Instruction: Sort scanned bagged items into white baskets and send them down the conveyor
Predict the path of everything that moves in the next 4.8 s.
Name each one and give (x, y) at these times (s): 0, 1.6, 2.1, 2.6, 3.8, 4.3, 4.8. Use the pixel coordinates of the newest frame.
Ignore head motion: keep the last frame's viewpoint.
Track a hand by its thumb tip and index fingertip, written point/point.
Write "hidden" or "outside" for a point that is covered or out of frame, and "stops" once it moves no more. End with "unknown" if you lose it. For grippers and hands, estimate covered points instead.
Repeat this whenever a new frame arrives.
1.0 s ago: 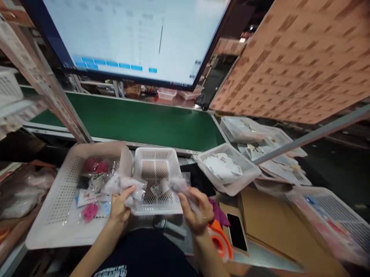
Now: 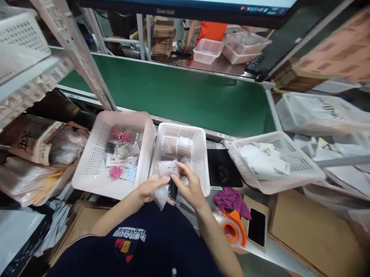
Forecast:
clear bag with black item: (166, 182) (183, 166) (183, 166) (183, 166) (183, 166) (183, 166) hidden
small bag with reddish-pink item: (116, 134) (161, 180) (192, 154) (190, 151) stops
clear bag with pink item: (126, 137) (148, 186) (156, 190) (167, 174) (181, 165) (167, 157) (167, 157)
clear bag with magenta item: (115, 173) (115, 173) (115, 173) (115, 173) (124, 168) (124, 170) (139, 166)
left hand: (171, 179)/(176, 169) (163, 177)/(160, 175) (165, 178)/(158, 169) (163, 170)/(163, 162) (127, 178)/(124, 156) (123, 175)/(129, 164) unknown
right hand: (172, 175)/(173, 162) (153, 190)/(154, 160) (174, 186)/(188, 156) (169, 176)/(171, 167) (181, 175)/(179, 170) (178, 178)/(176, 174) (159, 171)/(162, 151)

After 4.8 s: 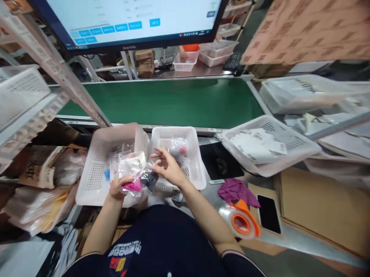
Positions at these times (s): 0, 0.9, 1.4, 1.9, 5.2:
clear bag with magenta item: (135, 172) (162, 158) (177, 144) (177, 144) hidden
clear bag with small pink piece: hidden (112, 178) (116, 185) (145, 157) hidden
pink printed color chart card: (120, 161) (120, 161) (120, 161) (120, 161) (156, 161)
right hand: (149, 170)/(151, 153) (164, 155)/(164, 148) (171, 163)/(177, 151) (171, 168)/(175, 158) (195, 172)/(198, 161)

